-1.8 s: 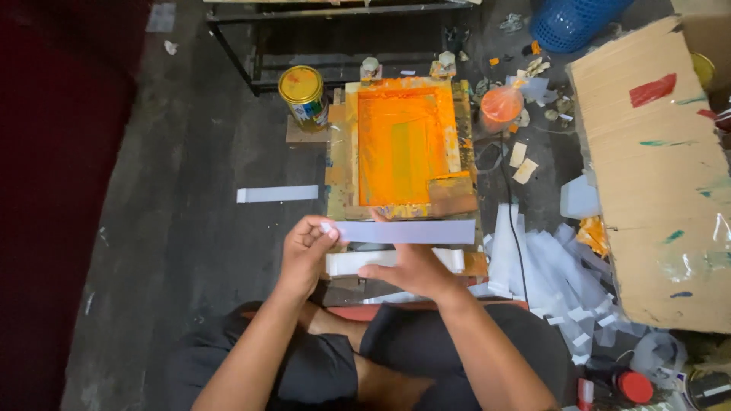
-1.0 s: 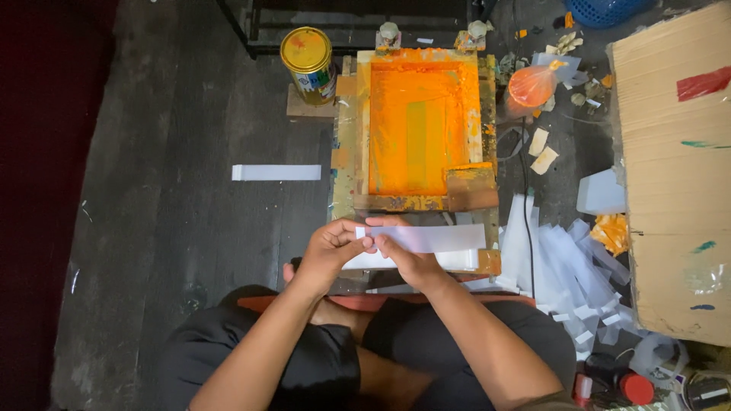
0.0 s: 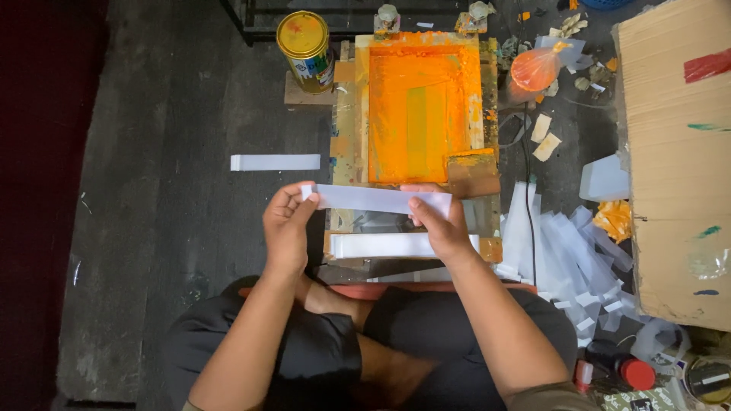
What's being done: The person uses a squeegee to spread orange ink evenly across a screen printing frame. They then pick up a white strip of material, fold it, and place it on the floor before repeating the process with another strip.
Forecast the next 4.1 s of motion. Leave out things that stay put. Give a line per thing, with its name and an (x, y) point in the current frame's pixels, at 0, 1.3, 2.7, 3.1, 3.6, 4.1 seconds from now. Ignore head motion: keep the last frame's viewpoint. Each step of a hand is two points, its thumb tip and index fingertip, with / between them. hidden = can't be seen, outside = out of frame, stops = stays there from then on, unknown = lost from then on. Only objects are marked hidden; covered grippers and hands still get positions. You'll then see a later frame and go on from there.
translucent white strip with folded end: (377, 200) (363, 192) (321, 230) (324, 229) (351, 213) (375, 195)
left hand: (314, 196)/(311, 184) (300, 192)/(296, 183) (381, 227)/(365, 220) (376, 223)/(364, 222) (357, 219)/(348, 221) (337, 194)/(342, 197)
right hand: (411, 201)/(405, 190) (430, 192)/(426, 179) (382, 230)/(373, 212) (386, 228)/(379, 210) (413, 209)/(405, 191) (439, 190)/(436, 176)

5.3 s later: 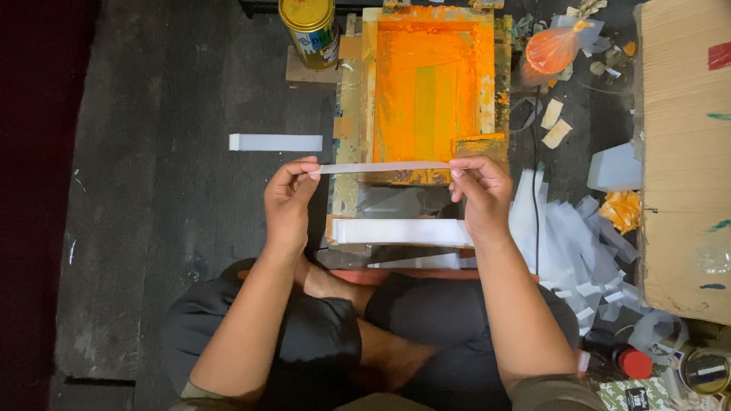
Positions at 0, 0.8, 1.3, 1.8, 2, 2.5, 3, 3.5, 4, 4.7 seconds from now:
translucent white strip with folded end: (384, 167) (391, 170) (393, 175) (397, 187) (397, 202) (397, 193) (409, 200) (441, 225) (441, 228) (425, 211)
left hand: (316, 174)/(316, 168) (303, 181)/(311, 171) (321, 186)/(311, 169) (324, 189)/(315, 168) (327, 193)/(320, 172) (331, 193)/(322, 173) (343, 200)/(336, 183) (382, 226)/(376, 212) (389, 232)/(380, 219) (352, 205)/(345, 193)
right hand: (454, 168)/(451, 162) (467, 179)/(460, 170) (452, 181)/(464, 176) (453, 197)/(462, 163) (452, 225)/(457, 187) (462, 217)/(453, 173) (440, 217)/(435, 182) (414, 224)/(405, 195) (399, 224)/(392, 209) (420, 212)/(418, 193)

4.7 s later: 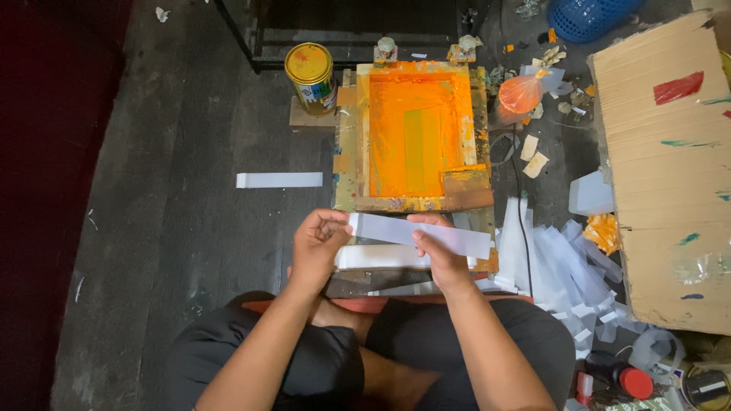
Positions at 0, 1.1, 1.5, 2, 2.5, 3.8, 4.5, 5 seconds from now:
translucent white strip with folded end: (419, 234) (367, 213) (369, 213) (361, 219) (343, 234) (345, 234) (375, 214) (390, 211)
left hand: (352, 230)/(346, 219) (297, 208)/(284, 200) (301, 208)/(284, 196) (331, 219)/(336, 198) (377, 240)/(376, 223) (373, 235)/(373, 226) (338, 214)/(345, 214) (332, 209)/(332, 207)
right hand: (415, 235)/(412, 218) (425, 222)/(420, 207) (428, 220)/(428, 210) (422, 225)/(420, 214) (401, 239)/(399, 226) (400, 239)/(396, 227) (437, 219)/(436, 206) (453, 212)/(451, 199)

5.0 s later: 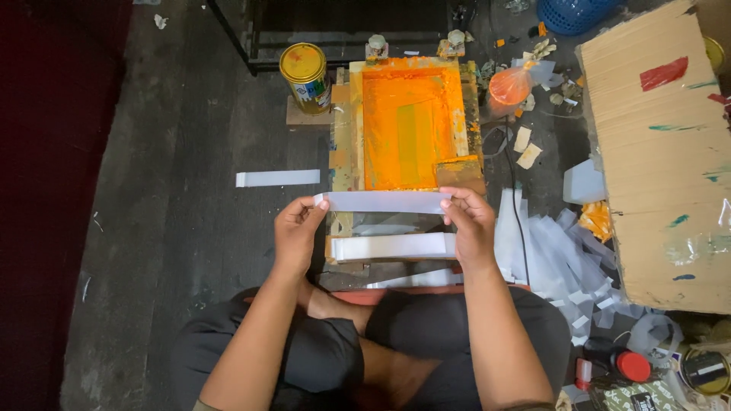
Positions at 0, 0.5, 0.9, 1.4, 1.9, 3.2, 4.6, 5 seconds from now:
translucent white strip with folded end: (383, 202) (384, 202) (384, 202) (364, 206) (354, 232) (261, 189) (274, 182) (274, 182)
left hand: (327, 202)/(326, 200) (326, 205)/(322, 198) (327, 204)/(323, 197) (306, 206)/(304, 199) (291, 226)/(289, 218) (220, 198)/(213, 188) (233, 196)/(235, 187) (229, 192)/(227, 184)
right hand: (444, 201)/(442, 189) (442, 202)/(442, 189) (441, 201)/(440, 191) (417, 217)/(419, 210) (411, 253)/(414, 246) (284, 193)/(283, 180) (281, 195)/(299, 175) (281, 200)/(302, 177)

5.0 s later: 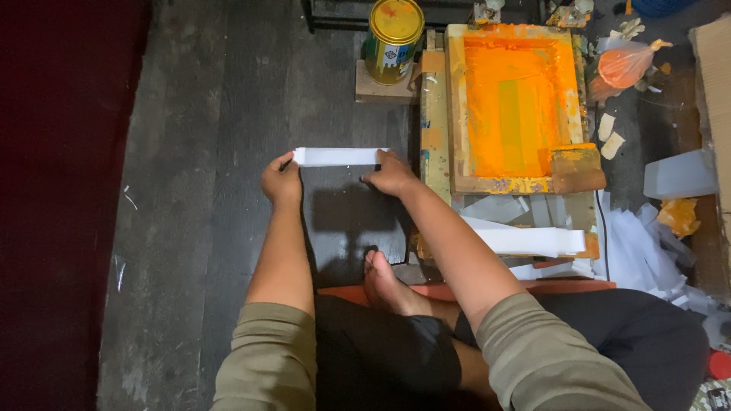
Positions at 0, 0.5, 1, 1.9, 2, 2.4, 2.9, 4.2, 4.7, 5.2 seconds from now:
translucent white strip with folded end: (340, 156) (338, 156) (355, 158) stops
translucent white strip with folded end: (519, 240) (519, 240) (519, 240) (522, 244) (517, 242) (500, 240) (503, 240) (518, 243) (520, 243) (529, 240)
left hand: (293, 166)/(291, 156) (290, 160)/(284, 152) (347, 149)/(353, 135) (506, 271)/(511, 230) (503, 265)/(508, 216) (484, 261)/(489, 216) (480, 262)/(486, 228) (498, 262)/(495, 233) (502, 259)/(497, 232) (512, 256)/(507, 228)
right hand: (365, 177)/(382, 153) (366, 165)/(371, 140) (434, 251)/(415, 217) (553, 266)/(540, 230) (547, 264)/(536, 227) (532, 263)/(521, 229) (540, 261)/(528, 233) (551, 261)/(543, 235) (552, 260)/(541, 233) (562, 255)/(548, 225)

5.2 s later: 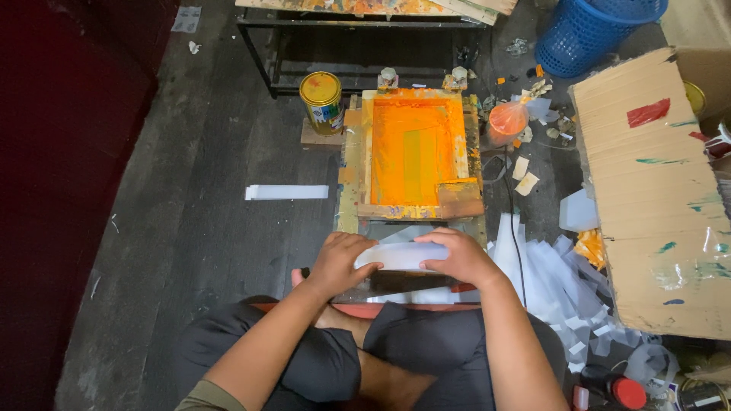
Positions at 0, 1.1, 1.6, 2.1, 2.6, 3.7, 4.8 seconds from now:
translucent white strip with folded end: (401, 255) (399, 227) (390, 234) (408, 235) (423, 252) (375, 223) (358, 218)
left hand: (380, 266)/(377, 243) (360, 235)/(356, 211) (346, 237)/(341, 219) (355, 227)/(362, 223) (375, 247)/(380, 247) (326, 213)/(333, 216) (314, 208)/(325, 211)
right hand: (421, 266)/(416, 242) (438, 230)/(443, 208) (404, 239)/(405, 233) (395, 237)/(387, 219) (384, 244)/(371, 235) (414, 224)/(403, 213) (414, 224)/(407, 214)

